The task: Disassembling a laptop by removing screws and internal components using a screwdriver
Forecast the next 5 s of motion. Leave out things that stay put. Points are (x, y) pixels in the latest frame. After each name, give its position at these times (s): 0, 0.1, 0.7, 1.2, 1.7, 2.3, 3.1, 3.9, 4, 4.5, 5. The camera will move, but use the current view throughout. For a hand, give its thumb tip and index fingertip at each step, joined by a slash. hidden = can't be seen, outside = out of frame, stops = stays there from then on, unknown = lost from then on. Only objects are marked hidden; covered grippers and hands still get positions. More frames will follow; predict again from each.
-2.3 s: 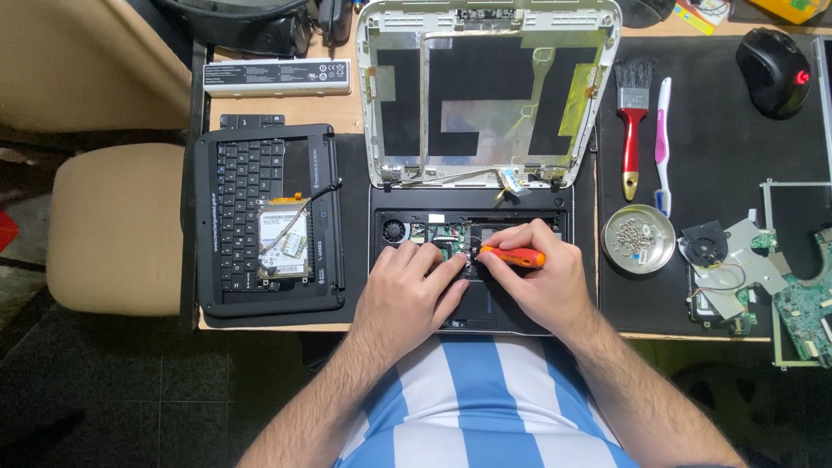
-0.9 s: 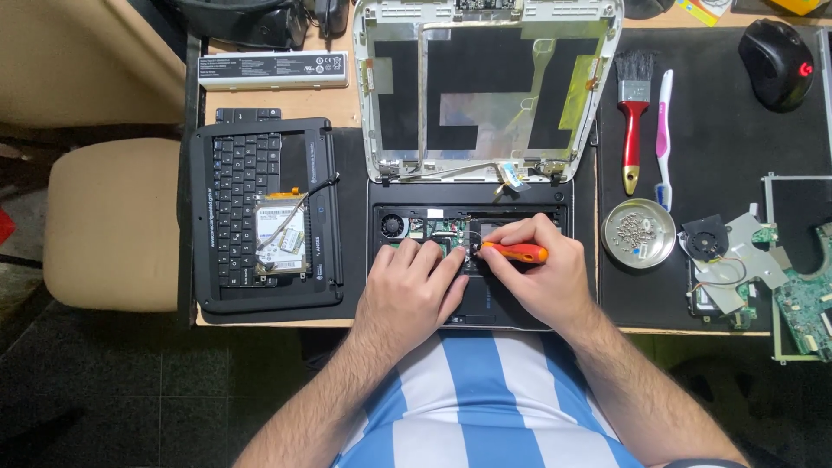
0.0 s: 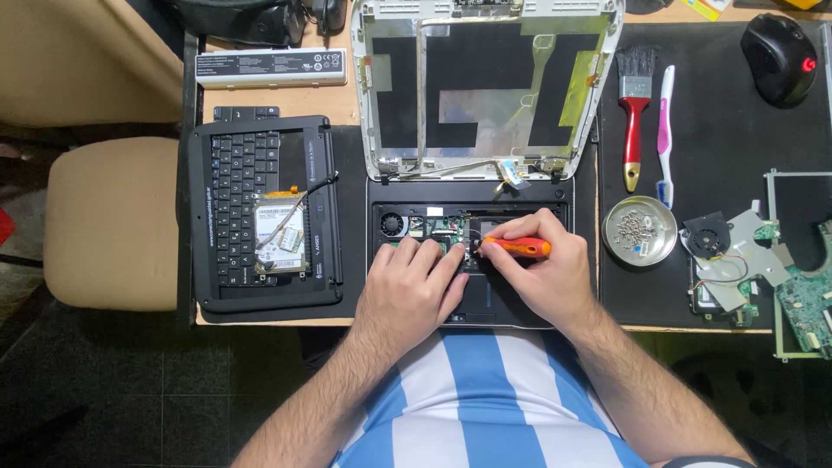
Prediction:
left hand: (464, 272)/(459, 250) (464, 272)/(458, 251) (464, 275)/(460, 256) (471, 288)/(461, 261) (477, 306)/(460, 258) stops

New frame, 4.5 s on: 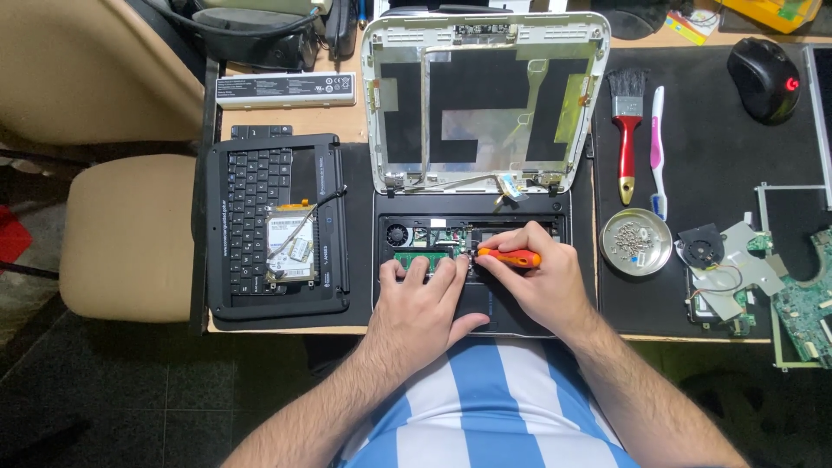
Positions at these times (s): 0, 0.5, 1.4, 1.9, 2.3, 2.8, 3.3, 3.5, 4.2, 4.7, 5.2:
orange-handled screwdriver: (508, 256) (513, 252) (514, 252) (513, 254) (509, 254) (512, 253) (530, 266) (560, 291) (590, 287) (595, 277) (596, 267)
left hand: (482, 318)/(462, 263) (482, 318)/(462, 263) (482, 317)/(462, 261) (482, 317)/(462, 261) (481, 317)/(461, 262) (483, 318)/(463, 262) (473, 312)/(459, 263) (441, 310)/(421, 282) (444, 338)/(420, 292) (445, 337)/(414, 302) (440, 339)/(412, 305)
right hand: (484, 260)/(497, 248) (487, 256)/(503, 246) (487, 255)/(503, 244) (486, 258)/(501, 247) (484, 258)/(499, 247) (486, 256)/(501, 247) (501, 259)/(521, 263) (533, 283)/(548, 285) (583, 296)/(587, 287) (590, 318)/(598, 305) (581, 301)/(588, 299)

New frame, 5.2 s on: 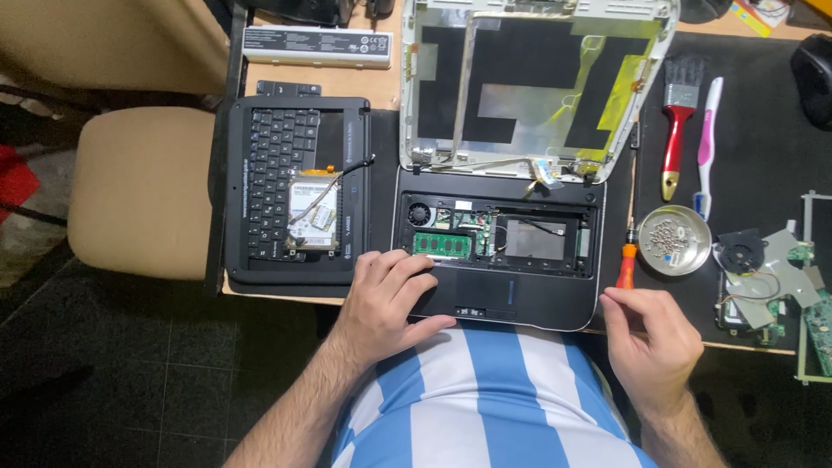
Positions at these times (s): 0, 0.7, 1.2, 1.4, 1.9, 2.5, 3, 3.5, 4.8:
small wireless card with white label: (324, 218) (324, 218) (324, 218) (324, 218) (324, 218) (317, 221) (317, 223) hidden (480, 286)
left hand: (455, 320)/(430, 282) (325, 230)/(302, 221) (329, 228)/(309, 217) (329, 225)/(302, 215) (323, 226)/(309, 223) (332, 227)/(306, 219) (328, 227)/(304, 217) (393, 247)/(401, 253) (476, 299)/(477, 275)
right hand: (604, 294)/(612, 293) (542, 283)/(543, 301) (517, 295)/(531, 309) (513, 296)/(528, 310) (514, 292)/(525, 311) (512, 296)/(527, 309) (509, 296)/(528, 311) (499, 302)/(495, 284) (488, 304)/(498, 291)

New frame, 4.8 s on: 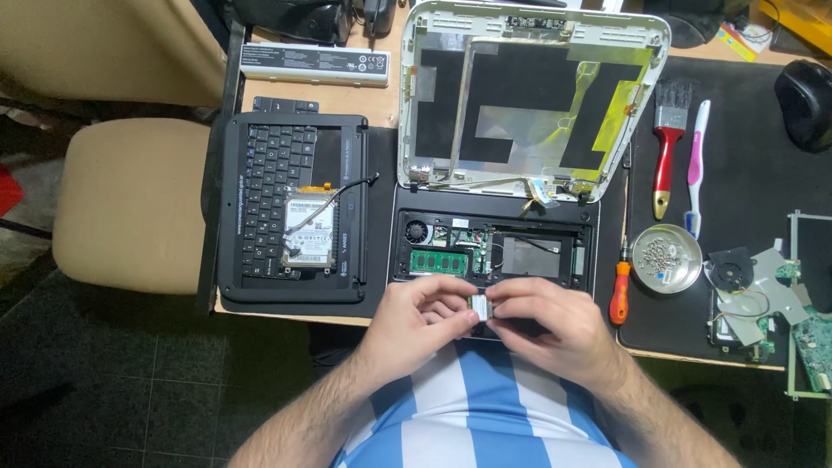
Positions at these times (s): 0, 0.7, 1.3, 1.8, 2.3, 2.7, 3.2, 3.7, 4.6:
orange-handled screwdriver: (621, 279) (621, 279) (621, 279) (621, 279) (621, 279) (623, 285) (612, 321) (640, 307) (720, 320)
small wireless card with white label: (480, 307) (483, 262) stops
left hand: (475, 319)/(476, 295) (461, 287)/(459, 271) (469, 294)/(466, 266) (471, 298)/(481, 274) (478, 294)/(481, 268) (487, 299)/(490, 266) stops
right hand: (488, 326)/(498, 314) (495, 275)/(502, 261) (491, 276)/(497, 258) (508, 281)/(511, 268) (600, 306)/(613, 302) (600, 310)/(626, 289) (615, 341)/(622, 331) (632, 306)/(641, 311) (708, 313)/(718, 312)

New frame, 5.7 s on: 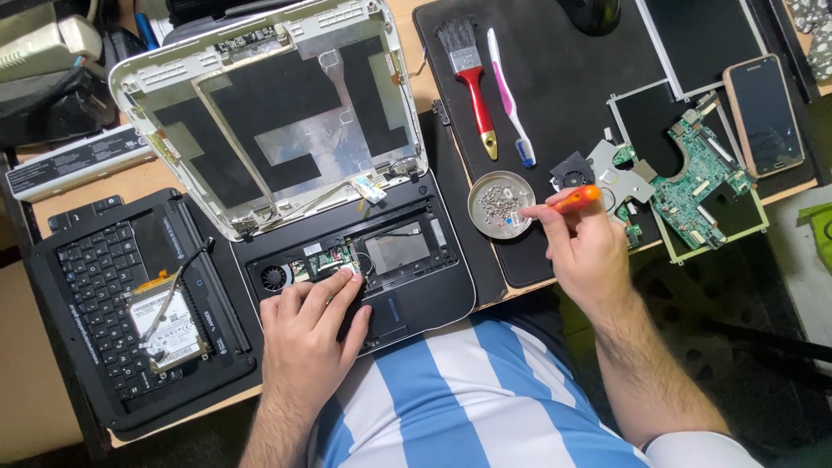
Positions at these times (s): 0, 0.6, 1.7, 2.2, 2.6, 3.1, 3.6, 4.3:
orange-handled screwdriver: (562, 202) (555, 203) (548, 205) (545, 208) (539, 208) (551, 208) (562, 199) (550, 205)
right hand: (543, 210)/(539, 208) (532, 210)/(537, 204) (529, 216)/(532, 212) (523, 218)/(526, 212) (517, 210)/(540, 195) (529, 208)/(556, 197) (547, 195)/(559, 190) (530, 202)/(545, 194)

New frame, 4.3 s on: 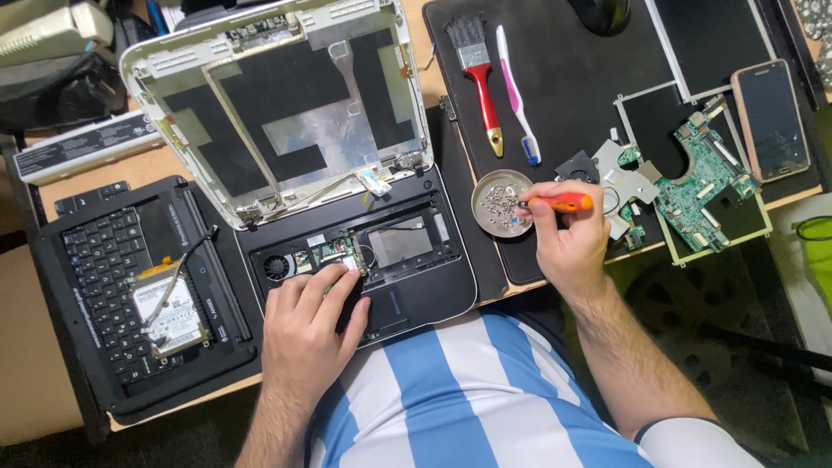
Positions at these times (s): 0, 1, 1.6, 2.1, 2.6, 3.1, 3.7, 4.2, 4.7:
orange-handled screwdriver: (555, 203) (538, 210) (540, 210) (560, 196) (555, 188) (558, 188) (569, 195) (572, 194) (577, 192)
left hand: (363, 295)/(353, 272) (364, 295)/(354, 272) (364, 296)/(353, 273) (365, 297)/(354, 271) (365, 298)/(354, 272) (365, 298)/(354, 271) (488, 216)/(489, 194) (504, 214)/(502, 204) (488, 213)/(488, 197)
right hand: (535, 200)/(550, 192) (513, 209)/(534, 199) (514, 208)/(534, 199) (534, 193)/(552, 189) (530, 186)/(549, 178) (535, 189)/(545, 178) (568, 188)/(573, 178) (573, 189)/(577, 179) (578, 187)/(581, 177)

